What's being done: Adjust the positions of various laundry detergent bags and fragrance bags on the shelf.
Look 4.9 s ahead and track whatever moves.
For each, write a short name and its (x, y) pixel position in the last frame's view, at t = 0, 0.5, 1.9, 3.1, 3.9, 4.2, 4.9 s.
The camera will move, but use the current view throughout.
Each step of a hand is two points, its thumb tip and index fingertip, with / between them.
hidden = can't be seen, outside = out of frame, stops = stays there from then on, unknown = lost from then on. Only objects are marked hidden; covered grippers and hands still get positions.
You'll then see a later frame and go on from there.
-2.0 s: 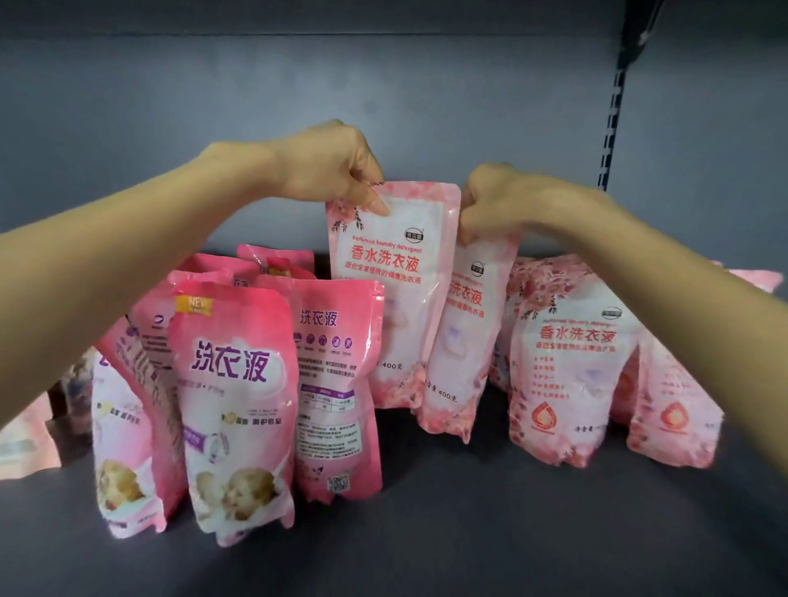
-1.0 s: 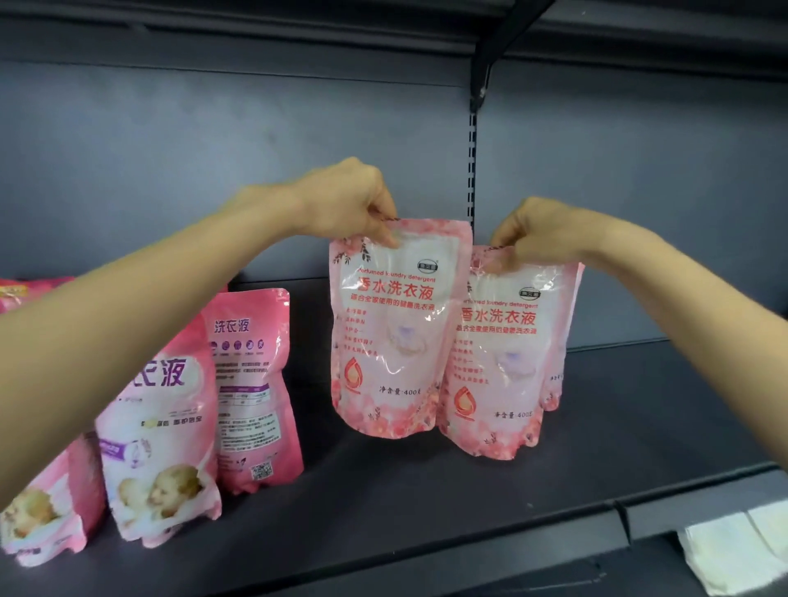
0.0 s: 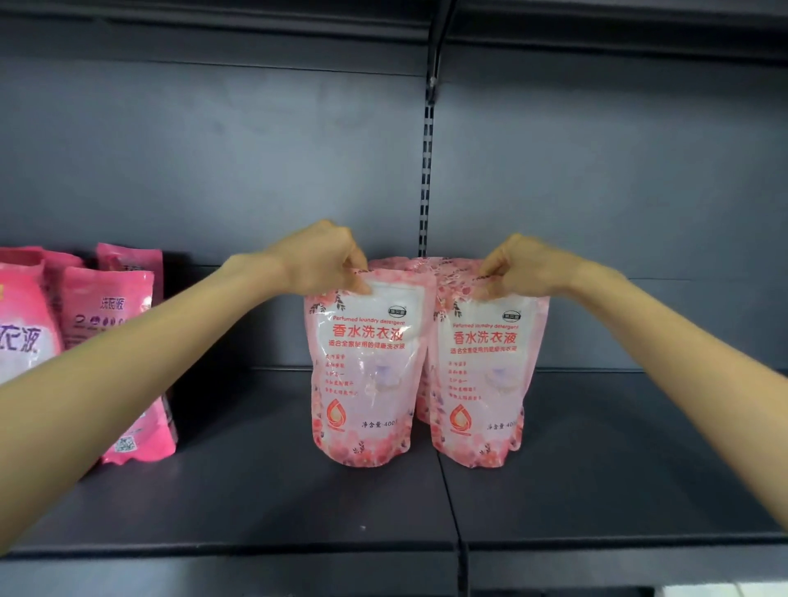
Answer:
pale pink floral perfumed detergent bag: (367, 367) (360, 368) (353, 385) stops
pale pink floral perfumed detergent bag: (486, 369) (483, 371) (266, 379) stops
bright pink baby detergent bag: (113, 357) (113, 357) (113, 357) (113, 357) (129, 355) (152, 355) (154, 353)
left hand: (370, 286)/(351, 293) (358, 293)/(346, 298) (232, 369)/(209, 332) outside (128, 285)/(143, 286) (163, 283)/(165, 283) (158, 273)/(187, 276)
right hand: (469, 297)/(468, 293) (464, 295)/(462, 285) (369, 379)/(394, 336) (105, 279)/(136, 277) (145, 290)/(144, 282) (175, 291)/(181, 284) (188, 287)/(197, 283)

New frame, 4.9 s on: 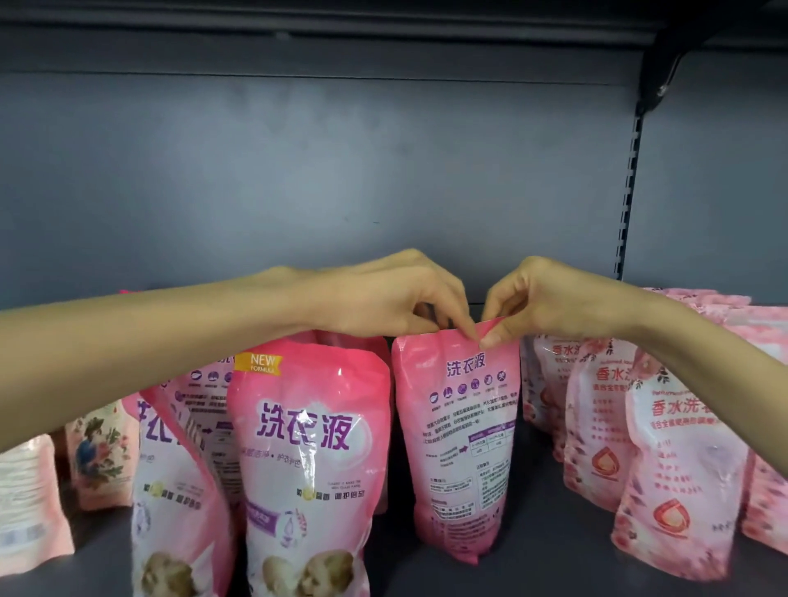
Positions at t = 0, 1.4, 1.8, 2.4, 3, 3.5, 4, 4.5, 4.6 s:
bright pink baby detergent bag: (459, 437) (442, 462) (407, 457) (395, 446) (399, 435) (405, 422) (410, 372) (410, 355) (408, 354)
bright pink baby detergent bag: hidden hidden hidden (349, 312) (450, 364) (476, 377) (481, 375) (484, 356) (489, 357)
left hand: (444, 331)/(482, 334) (411, 362)/(425, 361) (354, 352)/(361, 356) (328, 346)/(336, 348) (364, 339)/(363, 337) (381, 329)/(383, 328) (392, 313)/(395, 310) (395, 296)/(402, 292) (396, 296)/(400, 294)

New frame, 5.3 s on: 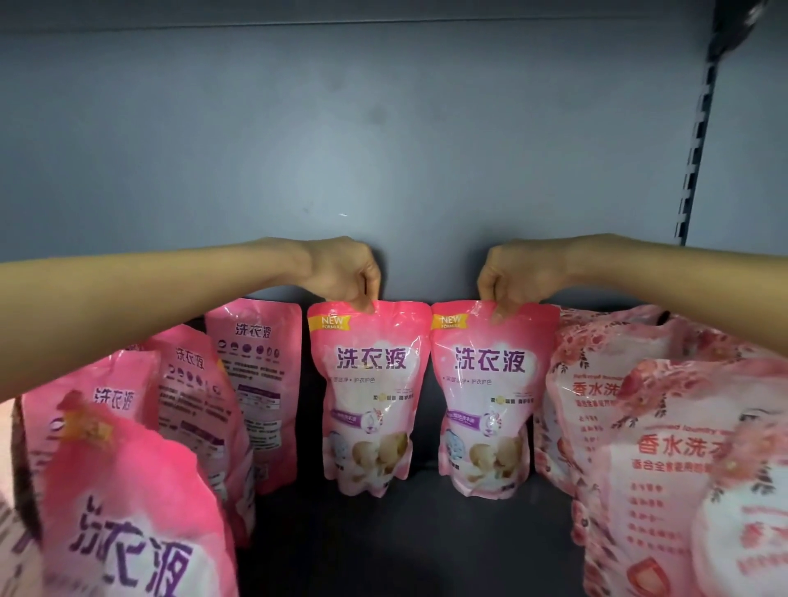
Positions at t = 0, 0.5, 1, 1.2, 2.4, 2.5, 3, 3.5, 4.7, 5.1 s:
bright pink baby detergent bag: (369, 394) (358, 403) (304, 338) stops
bright pink baby detergent bag: (490, 396) (487, 400) (482, 314) stops
bright pink baby detergent bag: outside outside outside outside outside outside outside outside (361, 461) (355, 429)
bright pink baby detergent bag: (135, 535) (135, 535) (135, 535) (135, 535) outside outside (267, 559) (463, 505) (504, 451) (490, 434)
left hand: (375, 313)/(376, 311) (348, 301)/(356, 308) (315, 309)/(315, 298) (268, 319)/(270, 313) outside outside outside (196, 532)/(192, 553) (373, 521)/(325, 474) (373, 483)/(305, 412)
right hand: (491, 326)/(493, 316) (479, 313)/(481, 311) (447, 280)/(442, 279) (397, 278)/(396, 274) (136, 540)/(158, 499) (158, 523)/(171, 500) (284, 462)/(294, 439) (473, 424)/(480, 409) (472, 500)/(517, 426) (467, 473)/(520, 403)

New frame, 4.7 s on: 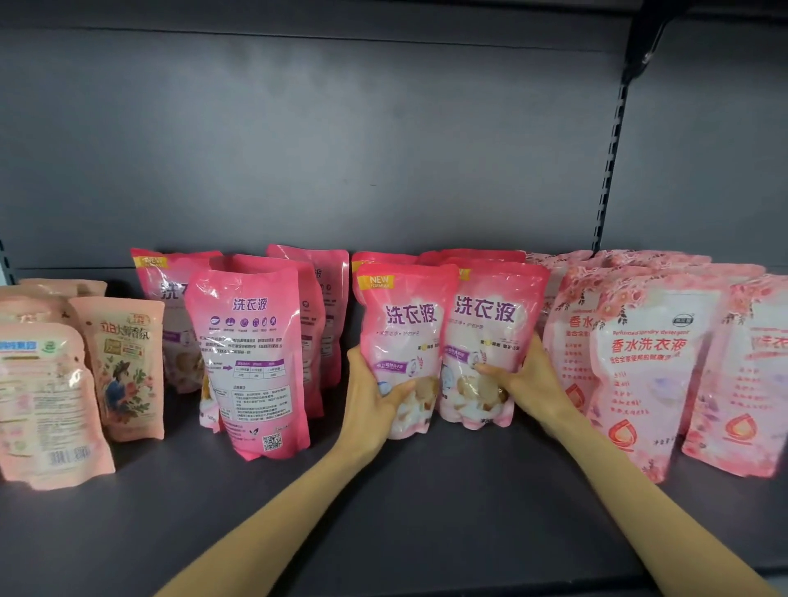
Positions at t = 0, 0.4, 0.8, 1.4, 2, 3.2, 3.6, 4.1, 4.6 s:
bright pink baby detergent bag: (401, 348) (390, 336) (392, 334) (389, 330) (389, 331) stops
bright pink baby detergent bag: (490, 342) (479, 338) (478, 331) stops
bright pink baby detergent bag: (308, 332) (308, 332) (308, 332) (308, 332) (308, 332) (308, 332) (308, 332) (296, 271) (283, 268)
bright pink baby detergent bag: (326, 308) (326, 308) (326, 308) (326, 308) (326, 308) (326, 308) (326, 308) (326, 308) (328, 280)
left hand: (412, 382)/(381, 354) (406, 367)/(354, 326) (420, 389)/(378, 322) (419, 391)/(388, 334) (421, 389)/(387, 339) (256, 324)/(245, 276) (186, 272)/(204, 224) (279, 270)/(289, 264) (280, 263)/(278, 263)
right hand: (472, 367)/(498, 325) (467, 358)/(498, 315) (472, 353)/(520, 300) (441, 378)/(468, 327) (437, 382)/(457, 332) (395, 353)/(409, 291) (324, 274)/(349, 227) (324, 244)/(328, 210) (321, 256)/(317, 251)

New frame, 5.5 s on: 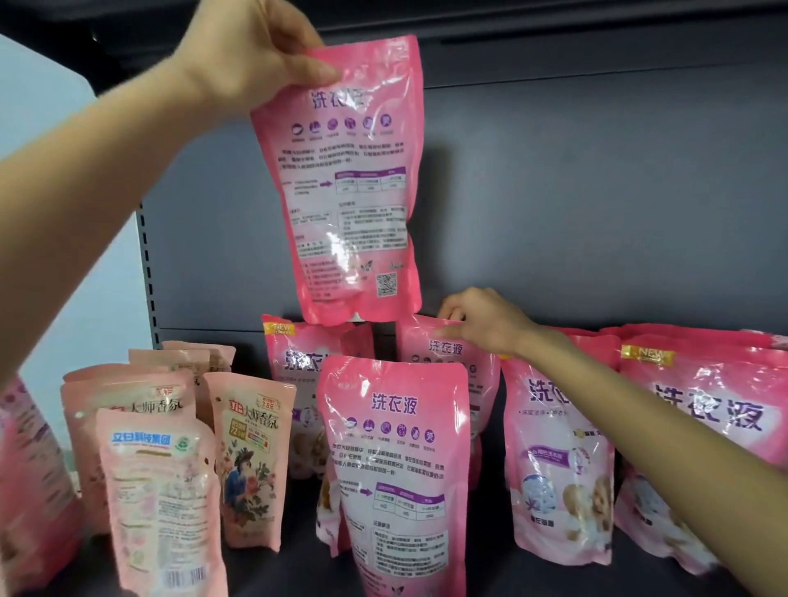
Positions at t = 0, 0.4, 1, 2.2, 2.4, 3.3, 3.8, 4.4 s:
bright pink baby detergent bag: (348, 185) (320, 247) (247, 407) (621, 576) (659, 574) (597, 523) (589, 522) (590, 522)
bright pink baby detergent bag: (458, 363) (447, 358) (461, 368) outside outside (786, 530) outside (772, 538)
right hand: (425, 336)/(436, 328) (416, 336)/(423, 325) (451, 302)/(443, 306) (736, 399)/(773, 389) (771, 403)/outside (764, 394)/(783, 394) outside/(779, 368) outside/(762, 415)

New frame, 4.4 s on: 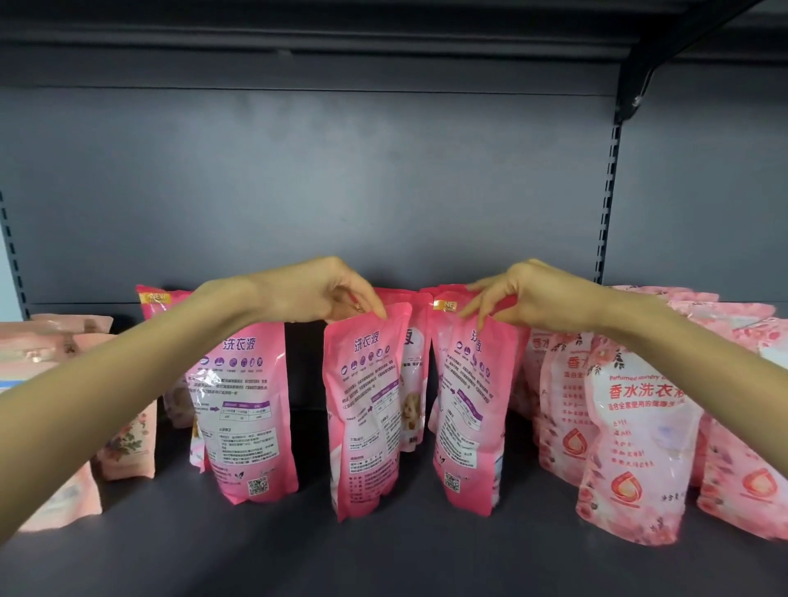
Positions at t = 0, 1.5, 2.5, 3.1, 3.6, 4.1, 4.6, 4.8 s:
bright pink baby detergent bag: (366, 409) (383, 395) stops
bright pink baby detergent bag: (474, 406) (495, 395) stops
bright pink baby detergent bag: (243, 406) (243, 406) (243, 406) (243, 406) (243, 406) (243, 406) (238, 405) (211, 407)
left hand: (348, 319)/(387, 321) (359, 299)/(368, 306) (375, 314)/(376, 294) (342, 382)/(310, 349) (207, 436)/(175, 395) (71, 421)/(79, 371) (117, 383)/(137, 350) (93, 345)/(128, 312)
right hand: (489, 323)/(473, 332) (484, 332)/(496, 324) (487, 322)/(489, 304) (494, 390)/(466, 321) (446, 430)/(448, 345) (219, 384)/(273, 318) (238, 329)/(253, 316) (222, 334)/(221, 325)

